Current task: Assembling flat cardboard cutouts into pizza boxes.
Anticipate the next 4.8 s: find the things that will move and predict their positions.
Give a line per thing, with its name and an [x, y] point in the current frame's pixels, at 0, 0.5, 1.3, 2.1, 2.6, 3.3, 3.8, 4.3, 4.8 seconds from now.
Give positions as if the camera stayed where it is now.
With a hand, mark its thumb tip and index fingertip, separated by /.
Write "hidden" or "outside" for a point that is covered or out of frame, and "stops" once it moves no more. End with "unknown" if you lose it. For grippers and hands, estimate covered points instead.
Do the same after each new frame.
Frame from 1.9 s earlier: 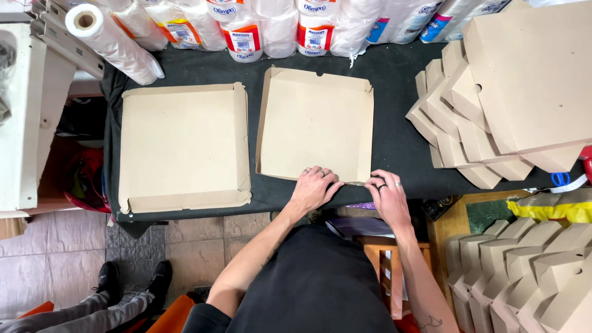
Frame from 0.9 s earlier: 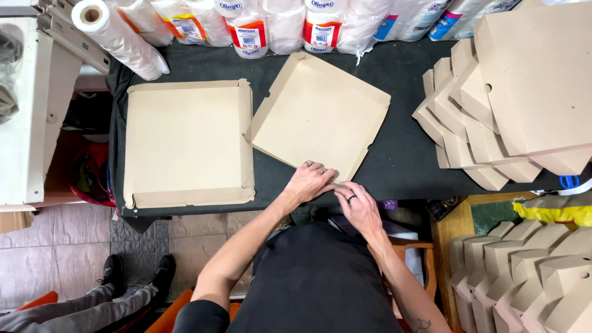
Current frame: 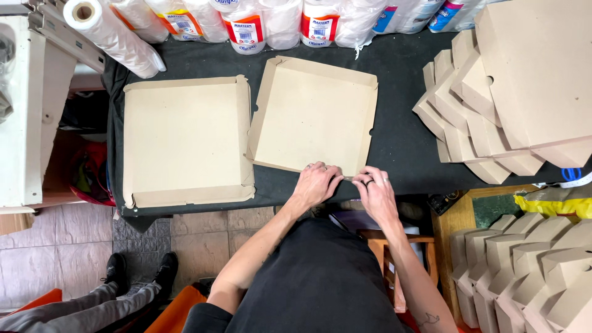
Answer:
brown cardboard pizza box tray: [314, 118] [317, 124] [280, 116] [190, 144] stops
brown cardboard pizza box tray: [546, 72] [546, 72] [546, 72] [546, 72] [546, 72] [546, 72] [546, 72] [546, 72] outside
left hand: [342, 178]/[336, 178] [313, 182]/[318, 165] [223, 188]/[209, 181] [120, 187]/[105, 187] [119, 194]/[109, 195] [134, 177]/[119, 167] [158, 168]/[135, 160] [371, 208]/[378, 202] [533, 104]/[509, 81]
right hand: [355, 182]/[356, 181] [371, 186]/[371, 187] [325, 164]/[328, 159] [223, 156]/[244, 134] [225, 164]/[240, 135] [221, 166]/[231, 142] [240, 184]/[243, 161] [474, 145]/[483, 129] outside

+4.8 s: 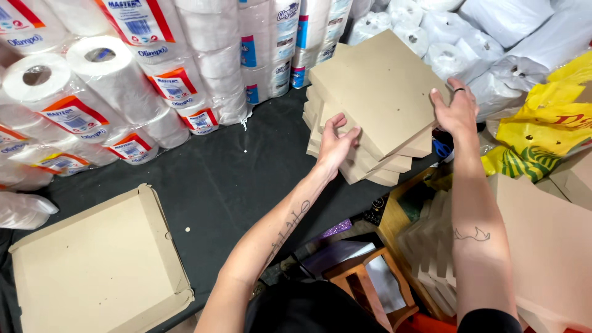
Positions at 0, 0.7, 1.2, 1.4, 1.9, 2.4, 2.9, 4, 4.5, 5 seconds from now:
brown cardboard pizza box tray: [381, 93] [331, 127] [232, 220] [214, 205] [210, 211] [210, 208] [213, 208] [219, 209] [221, 199] [212, 208]
left hand: [359, 129]/[342, 117] [267, 160]/[265, 151] [179, 255]/[180, 243] [141, 254]/[140, 238] [181, 246]/[162, 231] [275, 234]/[270, 233] [275, 229]/[270, 235] [197, 284]/[203, 255] [267, 248]/[257, 244] [274, 236]/[269, 240]
right hand: [434, 91]/[449, 80] [397, 134]/[407, 127] [291, 203]/[292, 185] [282, 191]/[279, 178] [267, 206]/[264, 191] [283, 238]/[283, 233] [278, 230]/[278, 227] [300, 216]/[298, 213] [272, 249]/[270, 244] [284, 234]/[281, 234]

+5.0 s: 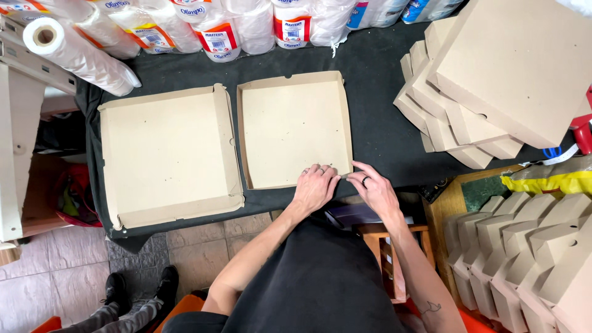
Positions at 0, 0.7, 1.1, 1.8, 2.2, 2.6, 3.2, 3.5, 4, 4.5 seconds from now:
brown cardboard pizza box tray: [295, 130] [297, 133] [298, 127] [297, 117] [296, 116] [302, 123] [307, 116] [305, 114] [298, 118] [300, 120]
left hand: [340, 178]/[332, 180] [275, 214]/[290, 182] [275, 197]/[264, 177] [331, 175]/[323, 175] [329, 173]/[324, 174] [289, 207]/[307, 175] [302, 193]/[291, 179] [332, 180]/[324, 177] [333, 175]/[332, 175] [335, 180]/[333, 178]
right hand: [351, 180]/[348, 179] [364, 176]/[365, 175] [354, 174]/[356, 167] [343, 179]/[345, 178] [343, 178]/[344, 178] [365, 176]/[364, 176] [317, 200]/[317, 194] [337, 185]/[338, 184] [344, 180]/[346, 178] [356, 181]/[357, 179]

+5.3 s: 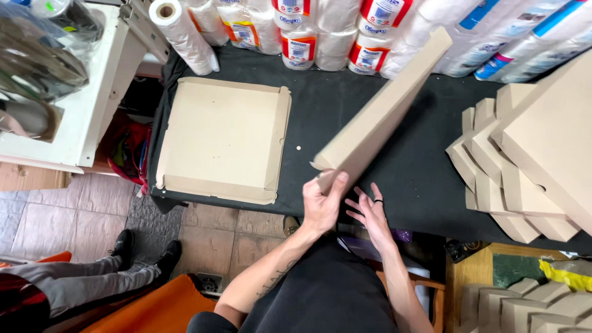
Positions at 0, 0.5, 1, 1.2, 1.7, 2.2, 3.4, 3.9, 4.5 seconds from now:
brown cardboard pizza box tray: [381, 113] [278, 133] [220, 139] [220, 139] [220, 139] [221, 139] [221, 138] [223, 138] [226, 138]
brown cardboard pizza box tray: [557, 139] [557, 139] [557, 139] [557, 139] [557, 139] [557, 139] [557, 139] [557, 139] outside
left hand: [345, 173]/[349, 186] [202, 177]/[195, 174] [162, 170]/[150, 171] [164, 175]/[151, 175] [158, 171]/[149, 169] [162, 174]/[154, 174] [162, 162]/[151, 165] [217, 135]/[201, 119] [373, 139]/[375, 126]
right hand: [364, 193]/[376, 186] [333, 187]/[341, 176] [258, 173]/[281, 150] [262, 176]/[283, 154] [264, 173]/[283, 147] [267, 174]/[284, 152] [261, 173]/[275, 146] [278, 182]/[285, 163] outside

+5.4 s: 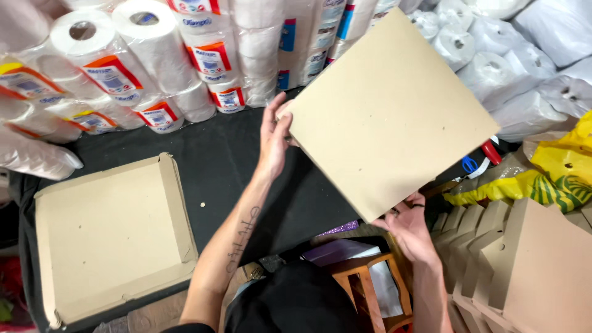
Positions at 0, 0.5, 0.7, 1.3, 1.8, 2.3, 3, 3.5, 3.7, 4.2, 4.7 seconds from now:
brown cardboard pizza box tray: [388, 116] [272, 203] [258, 218] [237, 178] [235, 193] [234, 192] [239, 190] [236, 193] [234, 190] [237, 177] [237, 175]
left hand: [288, 115]/[285, 98] [195, 181]/[197, 182] [201, 228]/[202, 222] [182, 212]/[171, 196] [190, 230]/[195, 208] [289, 229]/[280, 226] [291, 223]/[282, 228] [204, 267]/[205, 234] [225, 257]/[215, 237] [284, 220]/[275, 219] [279, 220]/[275, 221]
right hand: [394, 212]/[409, 190] [334, 215]/[335, 193] [322, 216]/[322, 201] [297, 174]/[298, 163] [300, 192]/[295, 175] [297, 227]/[298, 224] [309, 219]/[309, 217] [311, 218]/[313, 214] [304, 221]/[302, 213] [291, 222]/[293, 220] [300, 221]/[300, 218]

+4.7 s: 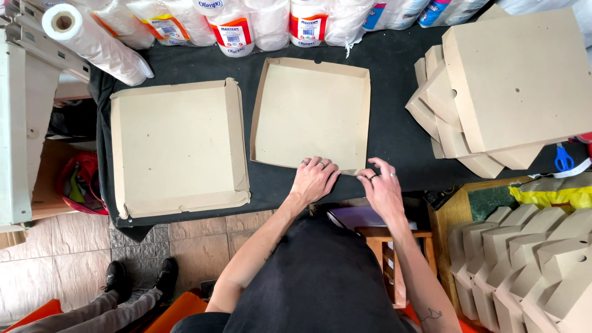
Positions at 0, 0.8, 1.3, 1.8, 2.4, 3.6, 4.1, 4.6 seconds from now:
brown cardboard pizza box tray: [311, 115] [319, 111] [308, 116] [308, 116] [317, 124] [312, 121] [319, 125] [281, 135]
left hand: [339, 172]/[333, 172] [298, 182]/[290, 162] [339, 178]/[333, 176] [337, 175]/[333, 175] [268, 187]/[272, 165] [331, 187]/[330, 182] [330, 181]/[344, 163] [200, 166]/[209, 168]
right hand: [359, 177]/[360, 175] [336, 188]/[337, 186] [351, 182]/[354, 180] [346, 180]/[349, 179] [380, 176]/[381, 173] [357, 190]/[359, 188] [373, 182]/[387, 166] [358, 141]/[369, 122]

